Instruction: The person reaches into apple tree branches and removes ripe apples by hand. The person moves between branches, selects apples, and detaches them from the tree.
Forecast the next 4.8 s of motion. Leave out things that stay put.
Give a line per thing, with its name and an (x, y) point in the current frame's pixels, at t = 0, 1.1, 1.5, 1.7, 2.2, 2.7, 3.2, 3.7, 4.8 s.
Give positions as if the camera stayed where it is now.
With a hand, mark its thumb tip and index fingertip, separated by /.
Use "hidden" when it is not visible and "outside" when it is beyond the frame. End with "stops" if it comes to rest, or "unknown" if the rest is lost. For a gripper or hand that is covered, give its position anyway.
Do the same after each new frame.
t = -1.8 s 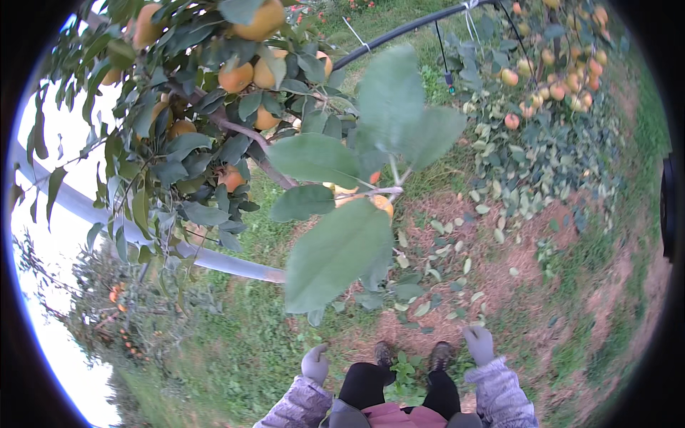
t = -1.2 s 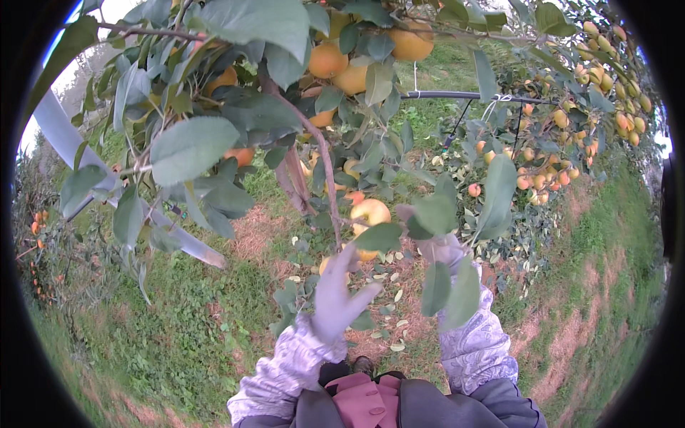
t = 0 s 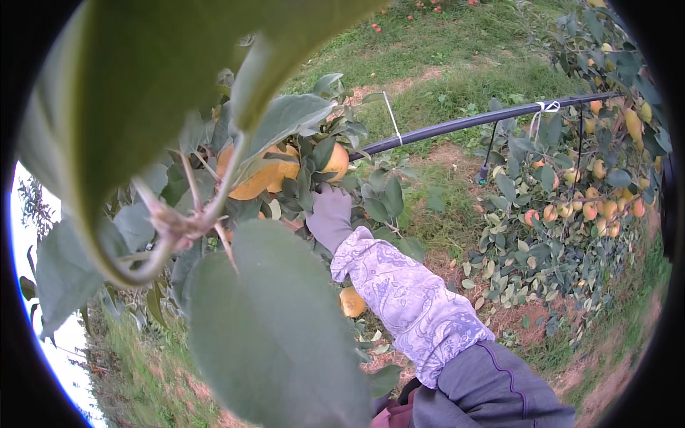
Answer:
leafy apple branch: (300, 160) (300, 160) (293, 172) (286, 181) (297, 154) (292, 175) (292, 186) (295, 197) (282, 225)
left hand: (394, 380)/(395, 373) (283, 203)/(276, 206) (282, 225)/(289, 214) (302, 237)/(301, 228) (331, 212)/(297, 203) (319, 219)/(301, 212) (309, 241)/(304, 232) (319, 238)/(308, 229) (313, 258)/(302, 255)
right hand: (304, 210)/(308, 195) (392, 284)/(384, 276) (310, 225)/(302, 215) (306, 228)/(304, 223) (310, 171)/(303, 123) (327, 129)/(320, 118) (330, 161)/(316, 155) (338, 148)/(346, 153) (308, 179)/(295, 170)

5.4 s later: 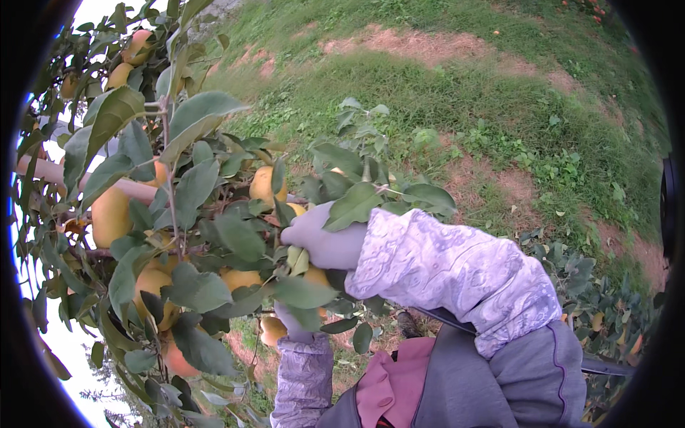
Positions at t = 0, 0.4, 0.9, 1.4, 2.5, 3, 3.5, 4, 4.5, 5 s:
leafy apple branch: (276, 267) (287, 268) (286, 269) (282, 268) (277, 269) (270, 279) (273, 281) (270, 268) (270, 268) (267, 276)
bunch of pale green leaves: (296, 258) (325, 257) hidden hidden hidden hidden hidden hidden hidden hidden
left hand: (294, 289)/(293, 272) (302, 284)/(296, 276) (299, 281)/(297, 270) (294, 284)/(291, 273) (291, 279)/(288, 267) (291, 275)/(288, 262) (290, 286)/(287, 273) (281, 296)/(279, 282) (285, 278)/(282, 263) (284, 296)/(282, 281)
right hand: (309, 247)/(294, 242) (318, 263)/(306, 250) (353, 265)/(345, 261) (381, 255)/(376, 250) (336, 223)/(333, 215) (333, 221)/(321, 222) (352, 237)/(348, 235) (316, 242)/(321, 236) (312, 251)/(308, 245) (339, 210)/(318, 196)

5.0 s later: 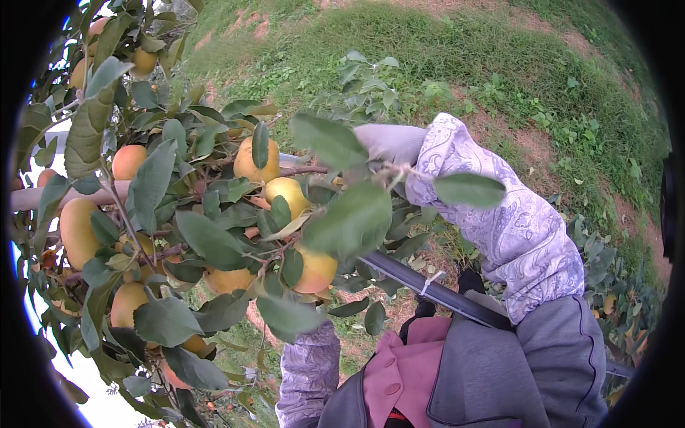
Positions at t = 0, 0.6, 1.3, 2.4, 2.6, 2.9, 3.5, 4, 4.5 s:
leafy apple branch: (265, 259) (274, 270) (265, 262) (260, 250) (269, 245) (280, 224) (299, 223) (289, 230) (297, 246)
left hand: (287, 277)/(284, 259) (288, 276)/(286, 258) (288, 268)/(285, 248) (290, 282)/(279, 265) (307, 268)/(287, 257) (308, 257)/(294, 245) (309, 259)/(302, 253) (309, 262)/(299, 247) (307, 266)/(299, 253)
right hand: (339, 182)/(314, 166) (314, 232)/(297, 220) (332, 251)/(321, 236) (319, 232)/(314, 219) (320, 226)/(330, 234) (330, 228)/(330, 218) (280, 233)/(296, 210) (278, 229)/(258, 179) (340, 168)/(336, 155)

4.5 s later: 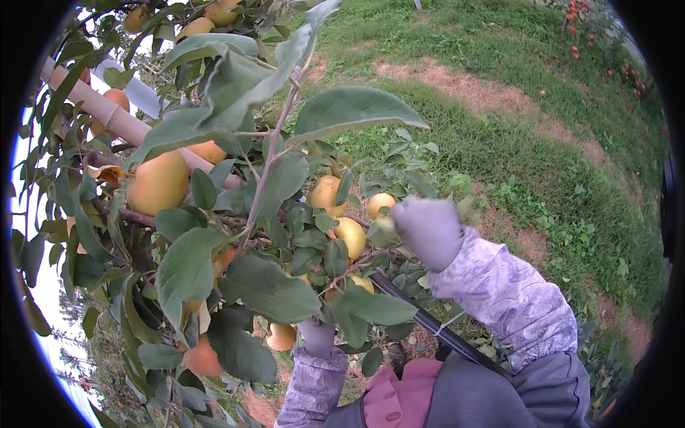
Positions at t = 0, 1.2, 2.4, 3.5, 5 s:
leafy apple branch: (326, 280) (332, 290) (333, 292) (326, 295) (322, 281)
left hand: (331, 300)/(325, 287) (313, 304)/(321, 290) (311, 303)/(328, 290) (312, 302)/(325, 288) (331, 300)/(326, 290)
right hand: (405, 225)/(405, 213) (346, 228)/(351, 201) (353, 208)/(347, 201) (340, 245)/(330, 237) (336, 259)/(331, 247)

